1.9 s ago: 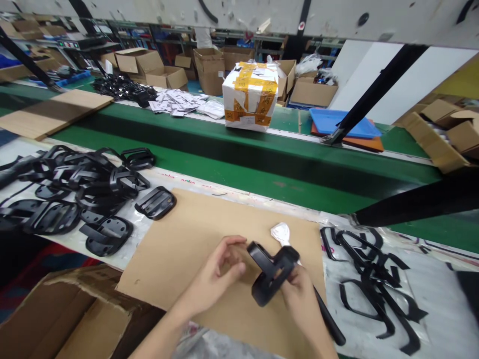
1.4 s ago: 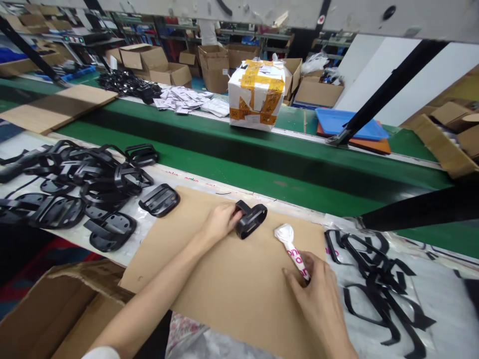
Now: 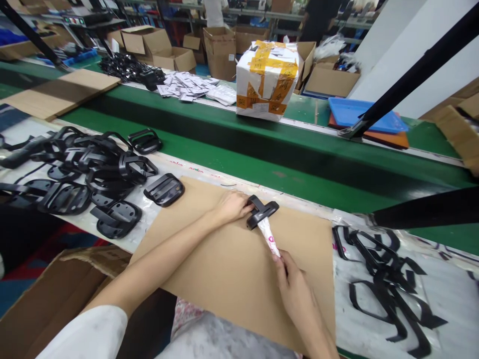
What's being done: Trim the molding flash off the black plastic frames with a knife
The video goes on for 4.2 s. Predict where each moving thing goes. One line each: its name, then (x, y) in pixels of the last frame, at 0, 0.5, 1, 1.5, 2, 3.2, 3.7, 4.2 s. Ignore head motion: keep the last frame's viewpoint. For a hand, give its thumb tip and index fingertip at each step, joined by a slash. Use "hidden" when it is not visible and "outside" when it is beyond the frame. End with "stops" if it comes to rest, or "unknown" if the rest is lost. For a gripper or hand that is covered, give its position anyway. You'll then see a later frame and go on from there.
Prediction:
hammer wrapped in white and pink tape: (270, 239) (366, 322) (280, 247) (311, 267) (302, 260) (296, 259) (271, 262) (307, 251)
black plastic frame with handle: (262, 212) (262, 212) (263, 211) (259, 200) (258, 236) (261, 228) (263, 227) (245, 255)
left hand: (254, 205)/(247, 208) (255, 204)/(245, 208) (256, 203)/(248, 207) (258, 199)/(255, 204) (253, 212)/(247, 221) (245, 222)/(243, 225) (246, 222)/(244, 224) (257, 228)/(252, 237)
right hand: (278, 255)/(272, 254) (334, 310)/(306, 321) (278, 259)/(273, 268) (313, 284)/(301, 302) (298, 278)/(298, 271) (298, 284)/(289, 286) (292, 282)/(283, 282) (309, 268)/(311, 260)

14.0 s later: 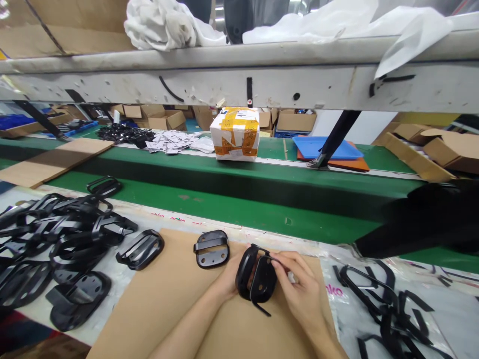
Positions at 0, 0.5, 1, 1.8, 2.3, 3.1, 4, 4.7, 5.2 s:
black plastic oval frame: (253, 274) (261, 278) (261, 278) (265, 279) (264, 283) (266, 288) (277, 283) stops
black U-shaped plastic handle: (257, 282) (258, 273) (261, 279) (266, 281) (263, 288) (273, 295) (268, 261) stops
left hand: (253, 246)/(259, 259) (256, 250)/(262, 263) (264, 264)/(261, 263) (261, 258)/(267, 259) (265, 260)/(267, 264) (258, 254)/(258, 271) (267, 271)/(258, 280) (258, 262)/(254, 274) (263, 266)/(254, 274)
right hand: (279, 262)/(274, 258) (279, 263)/(278, 270) (277, 261)/(278, 259) (275, 260)/(266, 253) (272, 265)/(261, 256) (271, 271)/(262, 261) (280, 264)/(276, 254) (278, 268)/(273, 260) (277, 265)/(272, 257)

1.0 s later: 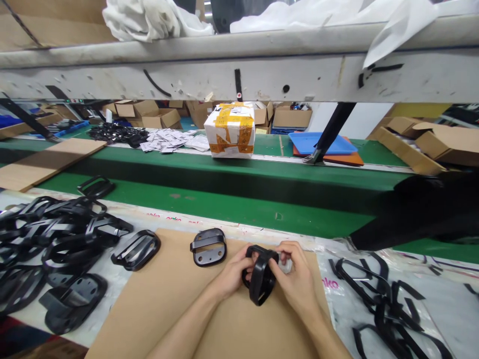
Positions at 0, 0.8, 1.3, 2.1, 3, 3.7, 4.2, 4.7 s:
black plastic oval frame: (258, 273) (262, 274) (261, 278) (263, 284) (274, 278) (272, 277) (272, 278) (259, 276)
black U-shaped plastic handle: (258, 274) (262, 276) (260, 283) (270, 290) (265, 256) (264, 257) (263, 256) (245, 257)
left hand: (260, 259)/(258, 259) (257, 253)/(264, 255) (261, 256)/(264, 259) (255, 250)/(255, 267) (264, 266)/(255, 276) (255, 258)/(251, 270) (260, 262)/(251, 269) (254, 263)/(253, 273)
right hand: (274, 256)/(274, 254) (272, 255)/(263, 249) (269, 260)/(258, 251) (268, 266)/(259, 257) (277, 259)/(272, 250) (274, 263)/(269, 256) (274, 261)/(268, 253) (289, 290)/(288, 262)

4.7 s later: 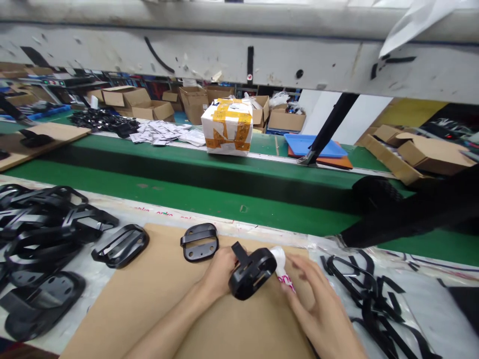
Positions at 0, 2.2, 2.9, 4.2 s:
hammer wrapped in white and pink tape: (287, 285) (266, 310) (304, 300) (290, 285)
black plastic oval frame: (253, 273) (264, 261) (259, 261) (268, 311)
black U-shaped plastic handle: (239, 253) (252, 256) (247, 252) (257, 295)
left hand: (249, 260)/(247, 270) (244, 260)/(240, 259) (241, 255)/(236, 264) (247, 311)/(236, 294)
right hand: (285, 286)/(284, 258) (286, 340)/(279, 325) (305, 329)/(303, 305) (280, 305)/(273, 304)

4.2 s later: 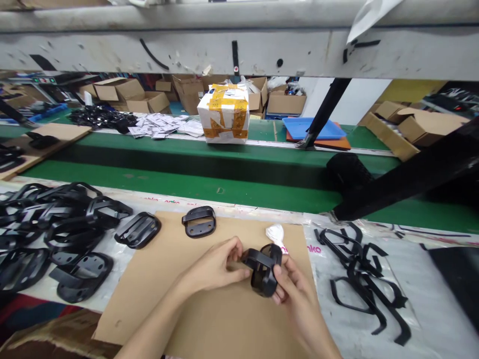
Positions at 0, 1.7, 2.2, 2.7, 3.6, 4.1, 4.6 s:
hammer wrapped in white and pink tape: (283, 249) (272, 272) (273, 273) (273, 270) (300, 272) (265, 274) (287, 257)
black plastic oval frame: (266, 270) (256, 240) (255, 240) (260, 236) (259, 236) (257, 236) (238, 254)
black U-shaped plastic handle: (256, 259) (245, 234) (245, 233) (249, 231) (250, 230) (247, 229) (227, 235)
left hand: (249, 272)/(239, 260) (239, 235)/(237, 238) (239, 234)/(236, 239) (241, 233)/(238, 237) (241, 232)/(238, 237) (240, 232)/(238, 236) (243, 229)/(242, 242)
right hand: (274, 264)/(270, 266) (278, 294)/(274, 281) (279, 300)/(276, 287) (273, 297)/(276, 289) (283, 305)/(289, 290) (265, 301)/(269, 288) (295, 284)/(297, 267)

